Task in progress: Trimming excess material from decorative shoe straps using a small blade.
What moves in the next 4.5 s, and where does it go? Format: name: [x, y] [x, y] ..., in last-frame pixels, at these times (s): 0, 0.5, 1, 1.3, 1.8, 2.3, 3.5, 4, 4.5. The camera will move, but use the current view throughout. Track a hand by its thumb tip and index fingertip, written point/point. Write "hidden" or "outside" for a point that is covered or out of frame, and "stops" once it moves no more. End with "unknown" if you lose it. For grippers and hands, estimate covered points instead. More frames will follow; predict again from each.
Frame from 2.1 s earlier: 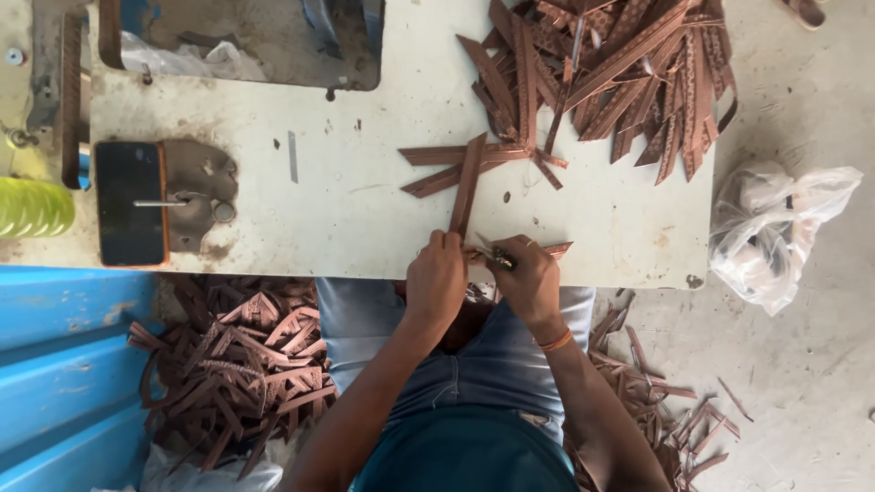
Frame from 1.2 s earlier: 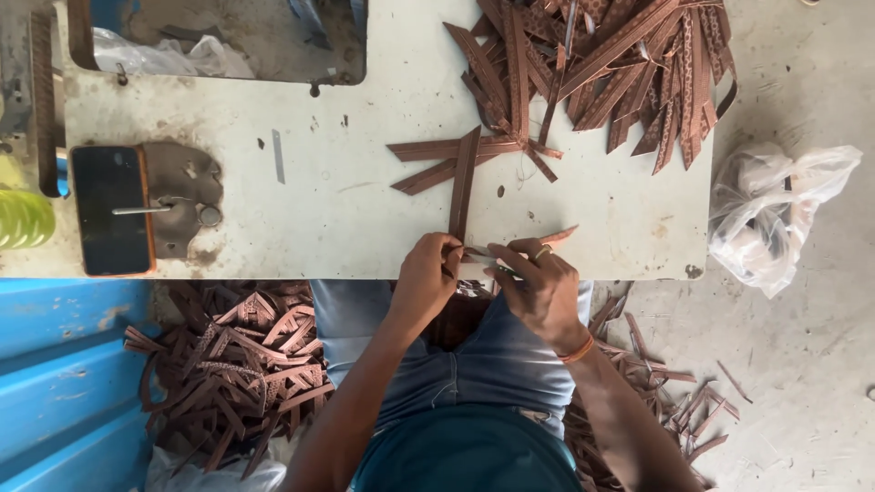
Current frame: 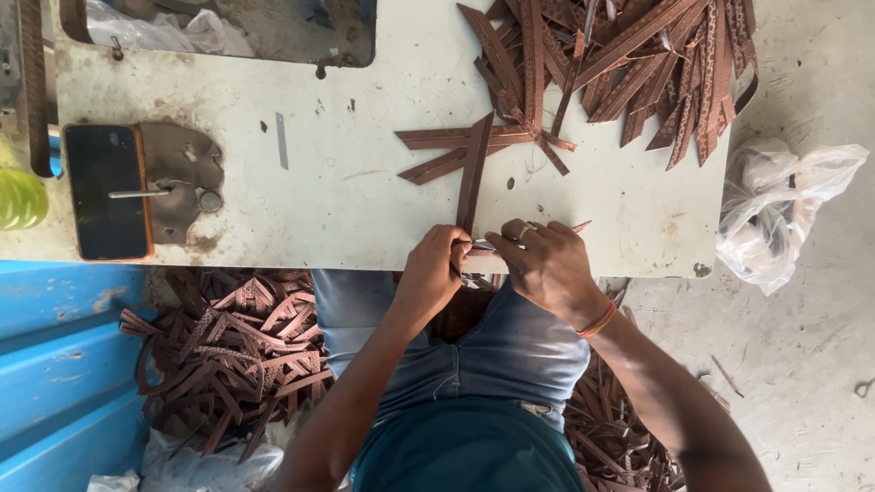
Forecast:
small metal thread snips: [492, 246] [495, 247] [488, 245] [489, 248] [488, 249] [489, 244] [520, 234] [490, 232] [485, 235]
left hand: [468, 245]/[463, 240] [461, 244]/[461, 241] [460, 243]/[462, 241] [462, 247]/[462, 244] [456, 244]/[457, 243] [459, 244]/[458, 244] [455, 248]/[456, 238] [449, 261]/[456, 240] [452, 258]/[457, 241]
right hand: [503, 244]/[490, 238] [503, 249]/[499, 240] [514, 251]/[490, 234] [507, 250]/[489, 241] [505, 247]/[491, 241] [508, 241]/[496, 236] [501, 242]/[514, 215] [501, 234]/[491, 222] [501, 236]/[491, 225]

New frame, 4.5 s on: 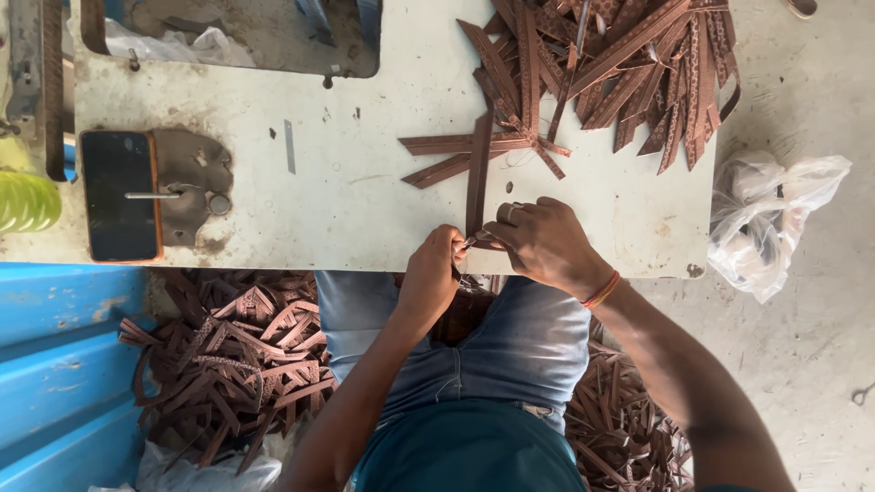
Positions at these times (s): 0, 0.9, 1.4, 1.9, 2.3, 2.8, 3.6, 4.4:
small metal thread snips: [484, 238] [509, 236] [484, 244] [474, 238] [481, 243] [387, 333] [528, 164] [498, 283]
brown V-shaped sandal strap: [474, 225] [474, 229] [462, 230] [453, 228] [450, 232] [324, 335] hidden hidden
brown V-shaped sandal strap: [528, 133] [528, 133] [528, 133] [528, 133] [528, 133] [528, 133] [503, 149] [464, 219]
left hand: [452, 261]/[457, 245] [437, 257]/[440, 249] [437, 259]/[437, 254] [435, 254]/[437, 252] [431, 262]/[432, 254] [454, 297]/[456, 294] [467, 271]/[469, 262] [448, 222]/[447, 210]
right hand: [500, 239]/[490, 228] [498, 239]/[502, 241] [492, 249]/[479, 234] [475, 243]/[473, 234] [483, 242]/[484, 240] [399, 344]/[368, 311] [514, 161]/[529, 150] [484, 289]/[472, 304]

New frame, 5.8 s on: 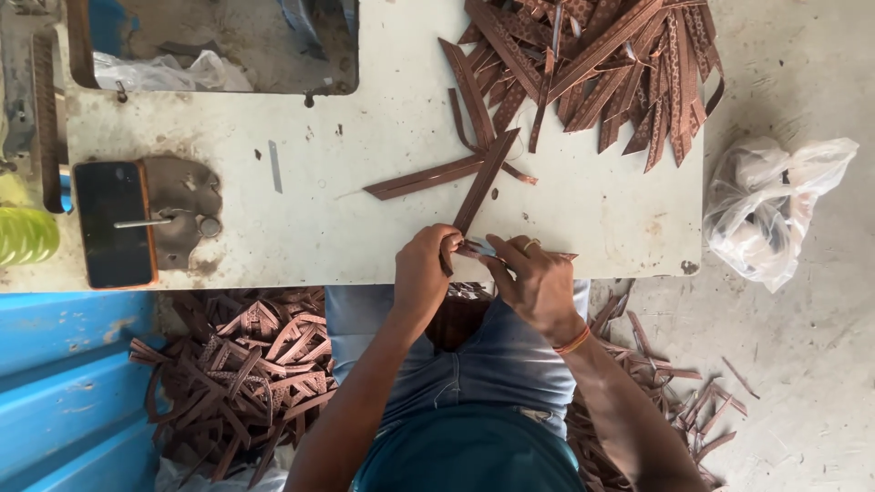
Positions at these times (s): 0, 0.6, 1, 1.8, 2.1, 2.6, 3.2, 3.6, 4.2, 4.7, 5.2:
left hand: [453, 235]/[455, 233] [451, 238]/[451, 233] [452, 235]/[451, 236] [457, 252]/[456, 243] [450, 237]/[449, 239] [448, 236]/[448, 239] [443, 234]/[448, 238] stops

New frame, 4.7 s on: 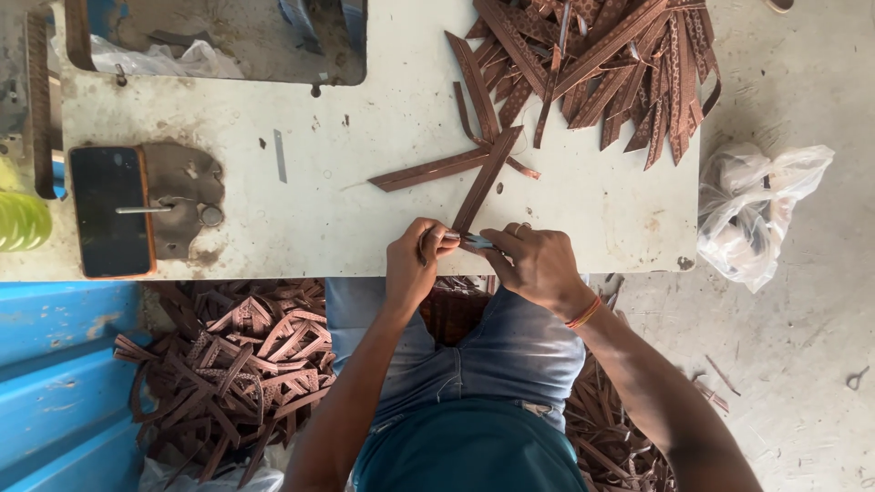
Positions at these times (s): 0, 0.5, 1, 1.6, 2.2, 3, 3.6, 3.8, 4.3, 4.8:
small metal thread snips: [481, 242] [485, 241] [503, 238] [486, 242] [481, 235] [384, 337] [497, 199] [471, 209] [494, 229] [491, 225]
brown V-shaped sandal strap: [461, 225] [461, 225] [462, 223] [461, 223] [460, 219] [285, 384] hidden hidden hidden hidden
brown V-shaped sandal strap: [484, 154] [484, 154] [484, 154] [484, 154] [484, 154] [484, 154] [386, 236] [392, 233] [451, 212] [451, 214]
left hand: [439, 229]/[446, 231] [439, 230]/[445, 233] [437, 231]/[444, 232] [423, 228]/[429, 232] [420, 227]/[426, 232] [446, 300]/[442, 284] [441, 236]/[426, 214] [432, 243]/[428, 232] [441, 244]/[454, 224] [455, 232]/[447, 219]
right hand: [486, 250]/[486, 237] [485, 244]/[484, 236] [484, 232]/[480, 231] [477, 248]/[488, 223] [477, 237]/[477, 229] [400, 330]/[382, 297] [490, 193]/[493, 184] [463, 206]/[454, 180] [497, 227]/[487, 202] [497, 224]/[494, 216]

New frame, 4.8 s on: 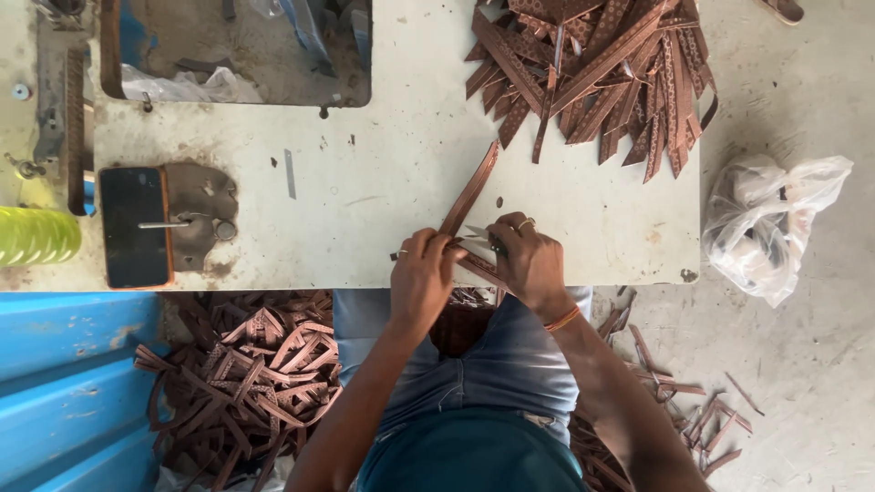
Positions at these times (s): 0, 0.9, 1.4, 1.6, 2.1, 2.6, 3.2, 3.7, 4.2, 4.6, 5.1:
small metal thread snips: [491, 242] [471, 252] [465, 248] [471, 248] [467, 248] [472, 244] [468, 245] [493, 254] [464, 245] [467, 245] [488, 245]
left hand: [455, 249]/[447, 236] [444, 243]/[448, 240] [445, 242]/[446, 240] [442, 238]/[441, 240] [444, 240]/[445, 240] [443, 240]/[443, 240] [442, 243]/[441, 242] [430, 241]/[432, 247] [436, 241]/[437, 241] [436, 246]/[439, 243] [430, 243]/[431, 243]
right hand: [498, 241]/[494, 234] [473, 257]/[474, 244] [469, 251]/[473, 243] [474, 254]/[475, 243] [470, 255]/[471, 244] [476, 249]/[475, 239] [469, 248]/[473, 249] [477, 258]/[490, 242] [463, 254]/[463, 238] [472, 253]/[471, 236] [472, 253]/[484, 231]

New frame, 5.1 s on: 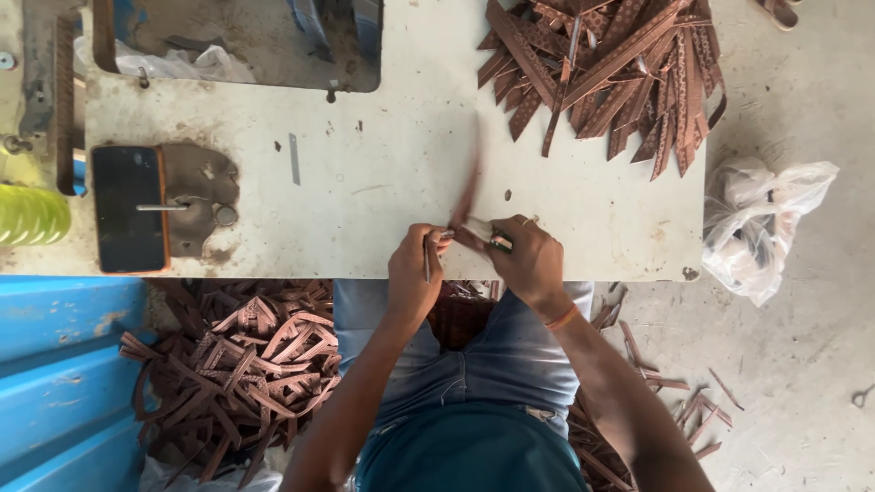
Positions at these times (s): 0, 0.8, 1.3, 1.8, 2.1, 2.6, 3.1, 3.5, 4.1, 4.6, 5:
small metal thread snips: [492, 236] [469, 238] [463, 233] [489, 241] [484, 238] [463, 234] [533, 234] [504, 182] [529, 212] [500, 198] [492, 220]
brown V-shaped sandal strap: [459, 220] [458, 220] [455, 219] [459, 228] [451, 225] [449, 222] [507, 204] [241, 390] hidden hidden hidden
brown V-shaped sandal strap: [566, 100] [566, 100] [566, 100] [566, 100] [566, 100] [566, 100] [566, 100] [566, 100] [479, 196] [469, 209] [479, 221]
left hand: [433, 233]/[434, 233] [425, 234]/[430, 233] [429, 234]/[431, 232] [419, 238]/[423, 239] [420, 238]/[424, 237] [417, 237]/[422, 237] [391, 296]/[395, 300] [464, 291]/[469, 300] [460, 299]/[459, 299] [451, 236]/[460, 213] [474, 237]/[467, 222]
right hand: [476, 244]/[488, 222] [470, 249]/[471, 229] [469, 240]/[467, 229] [474, 249]/[486, 242] [476, 245]/[489, 216] [467, 239]/[463, 234] [516, 230]/[522, 220] [477, 209]/[482, 188] [510, 206]/[515, 199] [493, 203]/[507, 197] [473, 225]/[489, 207]

